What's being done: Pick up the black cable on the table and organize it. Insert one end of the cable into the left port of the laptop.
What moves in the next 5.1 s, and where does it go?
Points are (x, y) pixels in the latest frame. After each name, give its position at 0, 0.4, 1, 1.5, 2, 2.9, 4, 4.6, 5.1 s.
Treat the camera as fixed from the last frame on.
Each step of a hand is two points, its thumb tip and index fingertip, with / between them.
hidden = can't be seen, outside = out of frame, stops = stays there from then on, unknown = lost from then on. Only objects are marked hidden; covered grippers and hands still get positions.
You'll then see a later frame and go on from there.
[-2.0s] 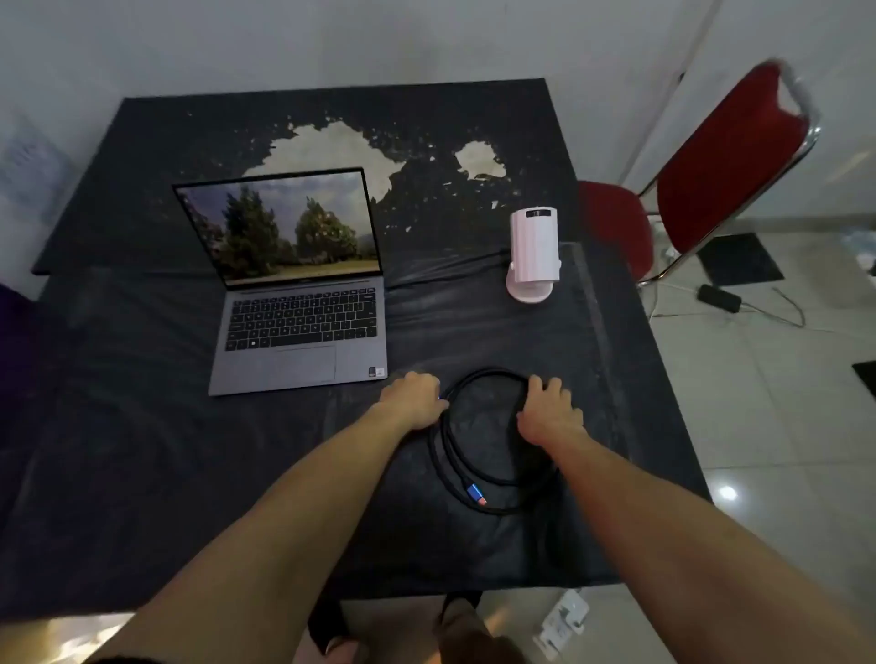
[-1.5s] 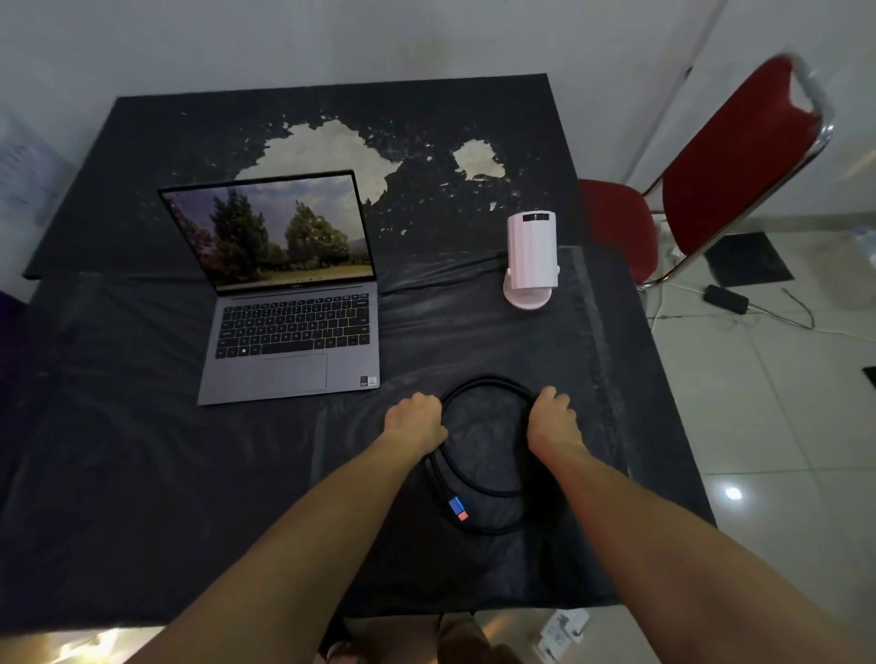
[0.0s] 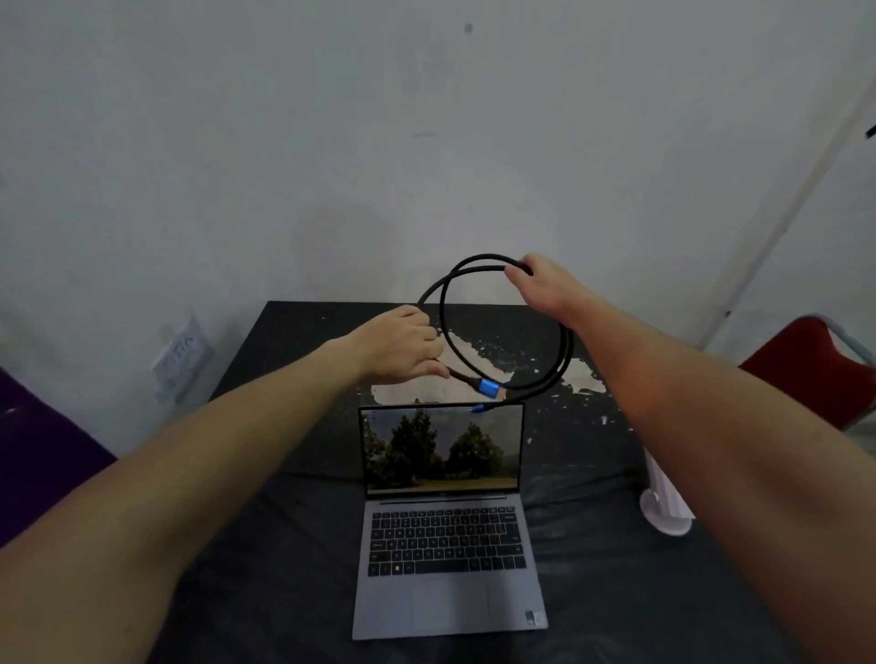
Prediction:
black cable with blue plugs: (500, 326) (479, 300) (434, 338) (408, 361) (367, 378) (367, 399) (365, 396) (365, 395) (364, 388)
left hand: (451, 368)/(422, 358) (432, 329)/(438, 325) (402, 366)/(403, 358) (363, 401)/(357, 405) (322, 433)/(316, 437) (345, 548)/(346, 540) (347, 539)/(352, 528) (352, 538)/(356, 526) (345, 505)/(348, 495)
right hand: (511, 265)/(513, 277) (490, 248)/(489, 253) (458, 314)/(454, 316) (418, 364)/(423, 361) (399, 369)/(406, 353) (494, 548)/(501, 521) (508, 535)/(528, 516) (511, 536)/(526, 515) (501, 486)/(504, 470)

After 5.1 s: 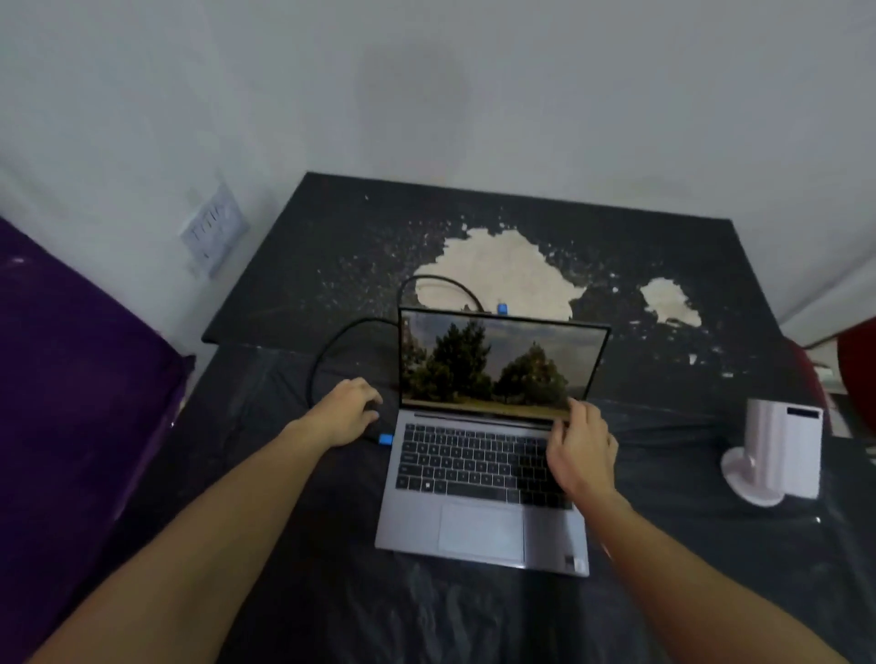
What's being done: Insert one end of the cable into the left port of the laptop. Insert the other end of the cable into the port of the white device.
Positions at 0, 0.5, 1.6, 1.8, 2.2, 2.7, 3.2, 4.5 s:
black cable with blue plugs: (408, 283) (418, 268) (534, 214) (548, 219) (574, 237) (680, 241) (746, 333) (810, 566)
left hand: (377, 412)/(380, 401) (398, 294)/(394, 290) (531, 176)/(532, 173) (548, 155)/(506, 164) (606, 174)/(613, 152) (699, 209)/(722, 192) (731, 291)/(737, 309) outside
right hand: (561, 422)/(565, 402) (458, 267)/(454, 264) (583, 209)/(584, 229) (597, 207)/(596, 224) (656, 220)/(668, 194) (803, 218)/(796, 250) outside/(856, 384) outside

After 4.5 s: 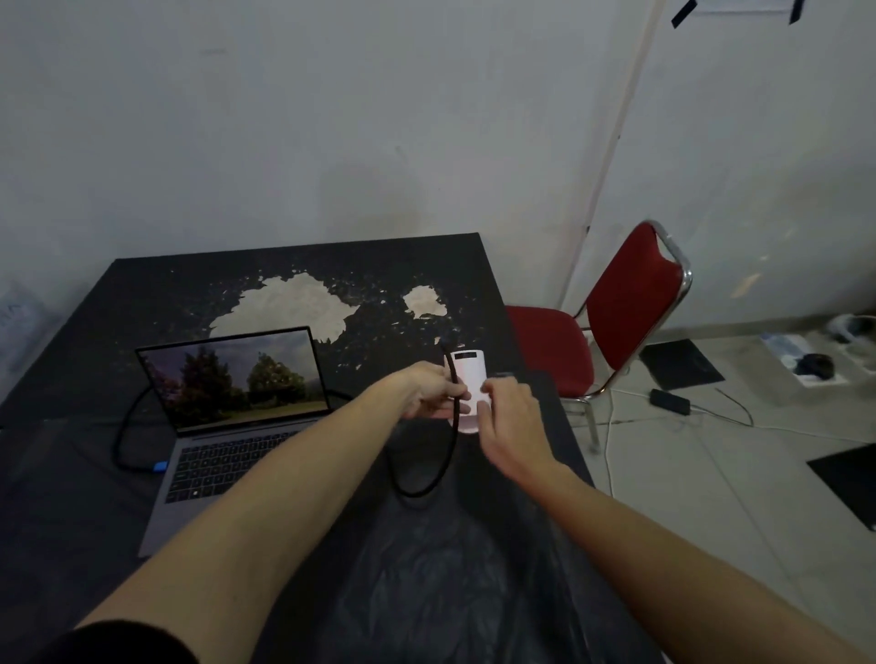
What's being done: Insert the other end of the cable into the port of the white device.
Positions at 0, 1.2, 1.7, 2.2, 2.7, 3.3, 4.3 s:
black cable with blue plugs: (418, 452) (427, 523) (422, 507) (417, 501) (416, 505) (416, 509) (419, 513)
white mini projector: (468, 386) (468, 385) (462, 374) (456, 364) (452, 366) (450, 369) (458, 372)
left hand: (464, 393)/(464, 391) (481, 381)/(450, 380) (477, 356)/(455, 373) (467, 344)/(448, 364) (464, 346)/(439, 362) (464, 352)/(440, 366) (472, 361)/(441, 366)
right hand: (484, 403)/(485, 394) (490, 419)/(473, 430) (473, 408)/(475, 412) (461, 397)/(463, 399) (459, 400)/(460, 403) (463, 406)/(462, 411) (466, 408)/(465, 413)

